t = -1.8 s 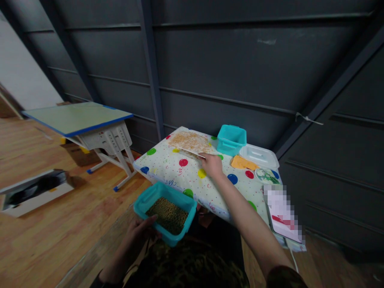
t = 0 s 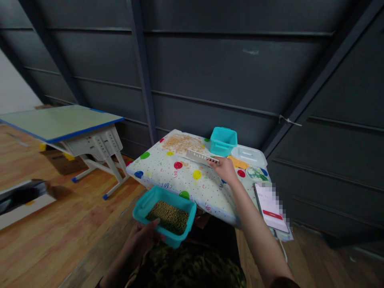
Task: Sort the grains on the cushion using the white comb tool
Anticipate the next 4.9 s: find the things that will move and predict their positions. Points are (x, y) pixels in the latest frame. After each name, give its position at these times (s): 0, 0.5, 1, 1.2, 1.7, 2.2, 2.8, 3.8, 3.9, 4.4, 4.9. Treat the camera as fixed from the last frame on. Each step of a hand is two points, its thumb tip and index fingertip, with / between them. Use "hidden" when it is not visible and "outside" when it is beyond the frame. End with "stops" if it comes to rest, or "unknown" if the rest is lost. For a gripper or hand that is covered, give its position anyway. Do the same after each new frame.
white plastic comb tool: (201, 158) (202, 166) (198, 162) (195, 161) (194, 160) (186, 161) (186, 163) (206, 176) (206, 179) (201, 185) (193, 190)
teal container of green beans: (165, 214) (166, 216) (167, 217) (169, 219) (167, 217) (162, 216) (162, 215) (160, 216) (160, 215) (157, 215) (157, 214)
left hand: (161, 219)/(158, 231) (163, 221)/(158, 232) (163, 221)/(161, 231) (165, 222)/(163, 237) (162, 219)/(158, 233) (158, 216)/(153, 233) (155, 217)/(152, 232) (155, 217)/(152, 234) (155, 218)/(153, 234) (150, 221)/(146, 236) (150, 219)/(147, 234)
right hand: (209, 161)/(208, 165) (211, 171)/(209, 171) (206, 170)/(206, 172) (202, 168)/(203, 171) (198, 167)/(198, 171) (190, 167)/(191, 173) (190, 163)/(198, 171) (211, 175)/(212, 180) (211, 179)/(213, 185) (208, 183)/(213, 176) (200, 189)/(204, 180)

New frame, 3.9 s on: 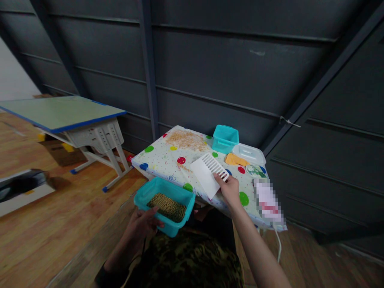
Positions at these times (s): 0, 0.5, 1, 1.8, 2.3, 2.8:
white plastic comb tool: (209, 174) (204, 178) (196, 183) (204, 170) (201, 169) (201, 160)
left hand: (160, 207)/(158, 222) (154, 210)/(151, 223) (155, 208)/(152, 221) (152, 207)/(149, 219) stops
right hand: (214, 173)/(214, 179) (211, 176)/(215, 171) (203, 181)/(207, 174) (213, 169)/(216, 164) (207, 166)/(211, 161) (208, 158)/(211, 154)

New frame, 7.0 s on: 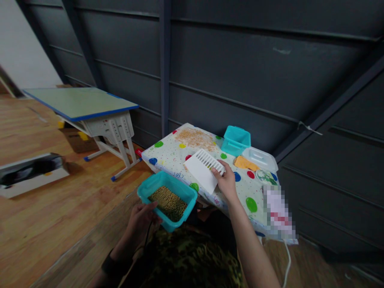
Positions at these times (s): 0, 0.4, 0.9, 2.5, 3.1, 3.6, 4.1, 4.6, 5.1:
white plastic comb tool: (204, 170) (201, 176) (200, 184) (222, 155) (214, 144) (216, 144) (214, 142) stops
teal container of green beans: (167, 200) (167, 200) (167, 201) hidden (160, 199) (161, 200) (164, 203) (165, 204) (166, 205)
right hand: (213, 167)/(216, 161) (210, 173)/(212, 167) (209, 182)/(214, 176) (226, 161)/(225, 163) (221, 149)/(220, 149) (221, 151)/(220, 150) (220, 150)/(219, 150) (214, 152)/(214, 152) (219, 149)/(218, 147)

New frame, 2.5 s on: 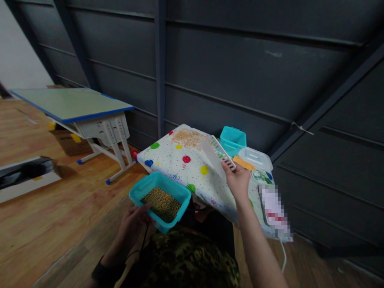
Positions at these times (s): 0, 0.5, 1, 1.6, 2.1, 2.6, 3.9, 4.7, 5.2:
white plastic comb tool: (218, 156) (210, 145) (212, 145) (210, 143) (208, 145) (208, 143) (199, 149) (203, 149) (204, 151)
teal container of green beans: hidden (156, 202) (157, 202) (160, 206) (162, 206) (163, 208) (164, 209) stops
right hand: (222, 161)/(221, 164) (217, 150)/(216, 150) (217, 152)/(216, 151) (216, 150)/(215, 150) (211, 153)/(211, 153) (215, 149)/(215, 148) (209, 154)/(207, 151) (211, 148)/(211, 149) (211, 149)/(212, 149)

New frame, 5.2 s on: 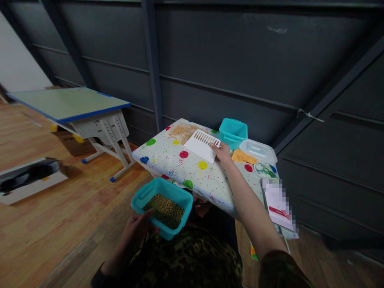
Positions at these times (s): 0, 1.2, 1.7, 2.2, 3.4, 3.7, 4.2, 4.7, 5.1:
white plastic comb tool: (202, 146) (194, 144) (192, 144) (190, 146) (192, 145) (191, 152) (214, 137) (233, 170) (216, 155)
right hand: (209, 142)/(210, 143) (203, 148)/(202, 147) (202, 148)/(199, 147) (200, 150)/(197, 148) (200, 144)/(203, 144) (198, 147)/(203, 148) (223, 136)/(226, 137) (237, 181)/(240, 176) (215, 163)/(219, 155)

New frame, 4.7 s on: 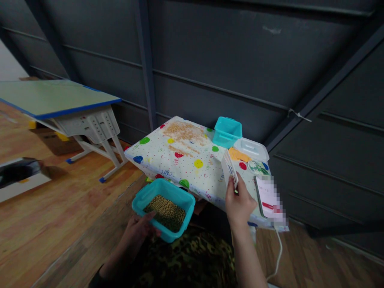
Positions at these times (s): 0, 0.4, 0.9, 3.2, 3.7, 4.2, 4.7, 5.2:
white plastic comb tool: (229, 169) (212, 154) (200, 147) (183, 154) (183, 155) (184, 155) (187, 155) (187, 156)
teal container of green beans: (164, 209) (161, 208) (162, 209) hidden hidden (159, 200) (161, 201) (166, 203)
right hand: (233, 180)/(235, 175) (212, 162)/(215, 154) (202, 150)/(205, 143) (196, 166)/(193, 162) (195, 166)/(193, 166) (195, 167)/(193, 167) (198, 166)/(197, 165) (197, 167)/(195, 168)

